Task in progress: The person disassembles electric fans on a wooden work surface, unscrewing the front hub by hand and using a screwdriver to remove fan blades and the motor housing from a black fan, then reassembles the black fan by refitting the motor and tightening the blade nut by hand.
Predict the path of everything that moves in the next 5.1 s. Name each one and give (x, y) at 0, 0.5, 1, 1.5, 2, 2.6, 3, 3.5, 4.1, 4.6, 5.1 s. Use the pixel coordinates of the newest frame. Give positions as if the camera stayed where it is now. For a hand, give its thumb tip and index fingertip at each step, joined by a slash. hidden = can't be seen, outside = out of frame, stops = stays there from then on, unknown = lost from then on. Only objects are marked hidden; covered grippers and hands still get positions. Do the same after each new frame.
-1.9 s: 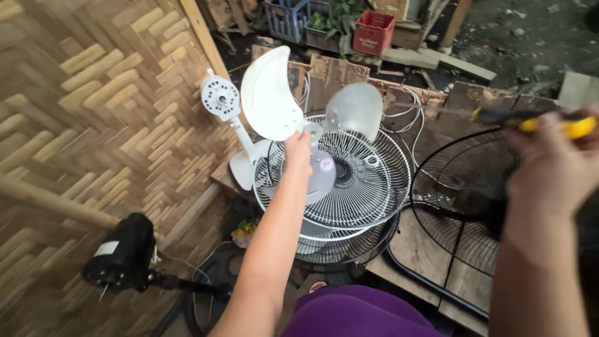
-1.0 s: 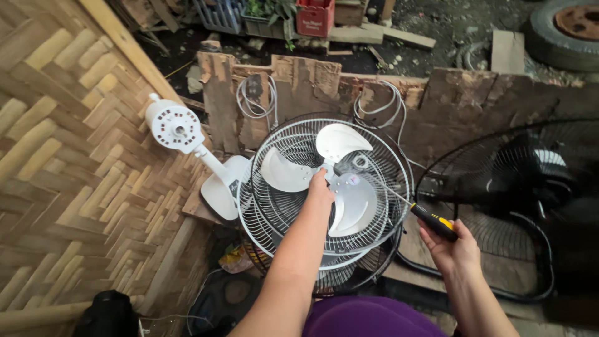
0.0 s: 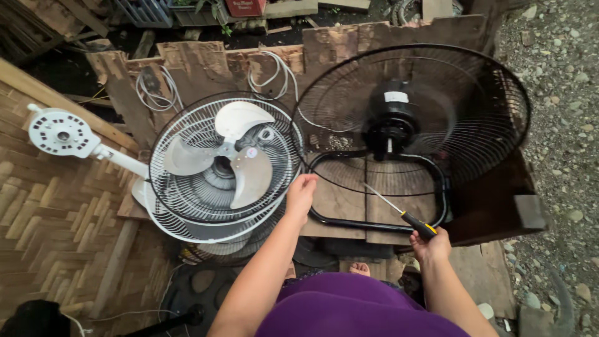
black and yellow screwdriver: (402, 213) (430, 209) (437, 205) (436, 198) (414, 193) (390, 184) stops
black plastic grille lock nut: (390, 135) (390, 135) (390, 135) (390, 135) (390, 135) (390, 135) (382, 127) stops
left hand: (314, 181)/(317, 178) (331, 199)/(334, 196) (331, 208)/(334, 206) (332, 192)/(334, 191) (315, 167)/(315, 161) (314, 93)/(308, 58) (312, 74)/(319, 55) (306, 76)/(316, 62) (308, 79)/(314, 72) (316, 77)/(323, 73) (314, 75)/(321, 72)
right hand: (438, 224)/(425, 224) (452, 226)/(443, 223) (453, 216)/(434, 216) (435, 213)/(457, 212) (419, 185)/(418, 194) (381, 125)/(393, 146) (364, 114)/(371, 142) (365, 114)/(368, 132) (358, 134)/(377, 132) (380, 115)/(367, 138) (378, 113)/(368, 137)

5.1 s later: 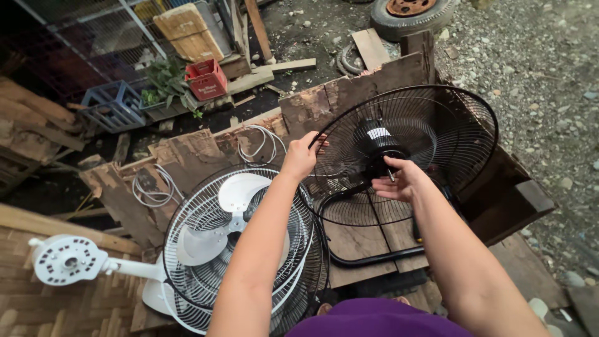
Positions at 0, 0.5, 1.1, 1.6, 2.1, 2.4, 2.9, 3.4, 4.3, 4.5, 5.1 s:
right hand: (385, 156)/(381, 179) (372, 167)/(392, 174) (400, 164)/(372, 185) (390, 154)/(373, 175) (373, 168)/(395, 173) (392, 160)/(392, 176) (393, 155)/(383, 172) (377, 168)/(404, 166) (399, 152)/(379, 165) (394, 153)/(391, 164) (379, 174)/(391, 156)

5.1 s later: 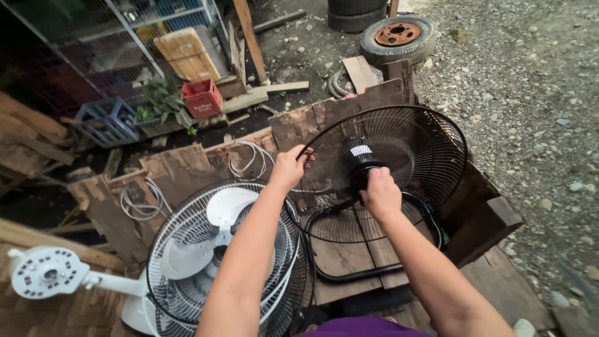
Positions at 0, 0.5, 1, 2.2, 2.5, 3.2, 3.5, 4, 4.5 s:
right hand: (361, 193)/(372, 176) (379, 176)/(373, 189) (368, 178)/(385, 182) (374, 174)/(371, 183) (364, 182)/(386, 181) (383, 177)/(370, 192) (366, 176)/(368, 183) (358, 191)/(386, 174) (369, 176)/(366, 182)

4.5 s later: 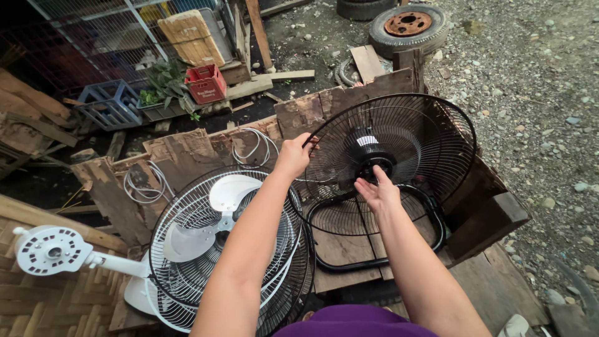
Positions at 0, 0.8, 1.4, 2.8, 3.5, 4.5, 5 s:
right hand: (375, 162)/(371, 169) (392, 172)/(377, 188) (382, 165)/(379, 180) (387, 168)/(371, 182) (379, 166)/(380, 175) (368, 172)/(385, 168) (375, 169)/(393, 163)

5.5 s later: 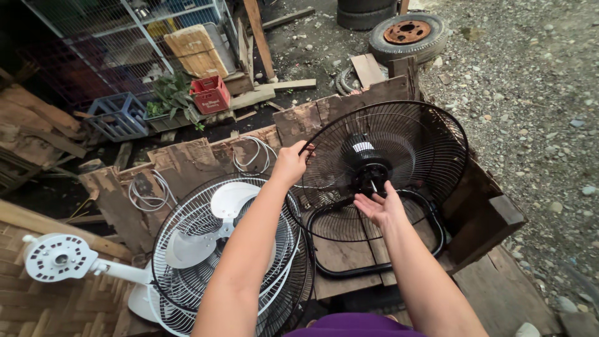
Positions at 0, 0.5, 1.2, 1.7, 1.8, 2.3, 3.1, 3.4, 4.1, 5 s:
right hand: (388, 178)/(371, 193) (377, 171)/(377, 187) (360, 190)/(374, 170) (389, 180)/(378, 191) (384, 176)/(370, 187) (375, 169)/(375, 186) (362, 189)/(375, 172) (361, 194)/(373, 172) (379, 171)/(377, 189) (366, 191)/(365, 171)

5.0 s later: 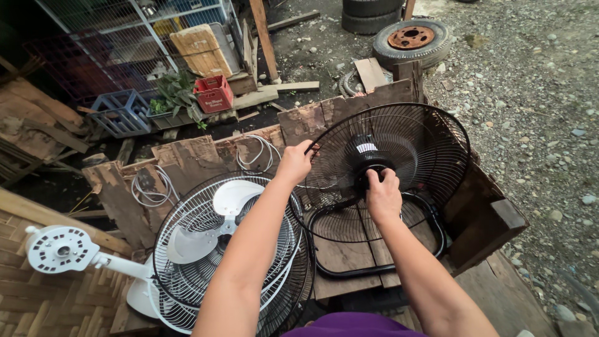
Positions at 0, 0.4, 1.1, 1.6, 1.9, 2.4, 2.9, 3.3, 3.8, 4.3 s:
black wire rear fan grille: (380, 173) (380, 172) (380, 172) (380, 172) (379, 172) (380, 172) (379, 171) (378, 174) (378, 184) (372, 195)
black plastic grille lock nut: (376, 180) (375, 181) (376, 180) (375, 181) (375, 180) (375, 181) (375, 179) (378, 190) (403, 193) (413, 180)
left hand: (312, 151)/(317, 147) (312, 150)/(317, 146) (312, 149)/(315, 144) (312, 149)/(316, 145) (311, 150)/(316, 145) (311, 151)/(315, 146) (310, 149)/(315, 145) (309, 151)/(314, 146) (305, 164)/(311, 161) (283, 197)/(290, 192)
right hand: (368, 191)/(368, 171) (380, 180)/(395, 182) (364, 182)/(386, 179) (364, 193)/(374, 171) (361, 182)/(397, 166) (386, 168)/(366, 181) (362, 182)/(388, 170) (366, 194)/(392, 183) (389, 195)/(411, 189) (399, 184)/(422, 173)

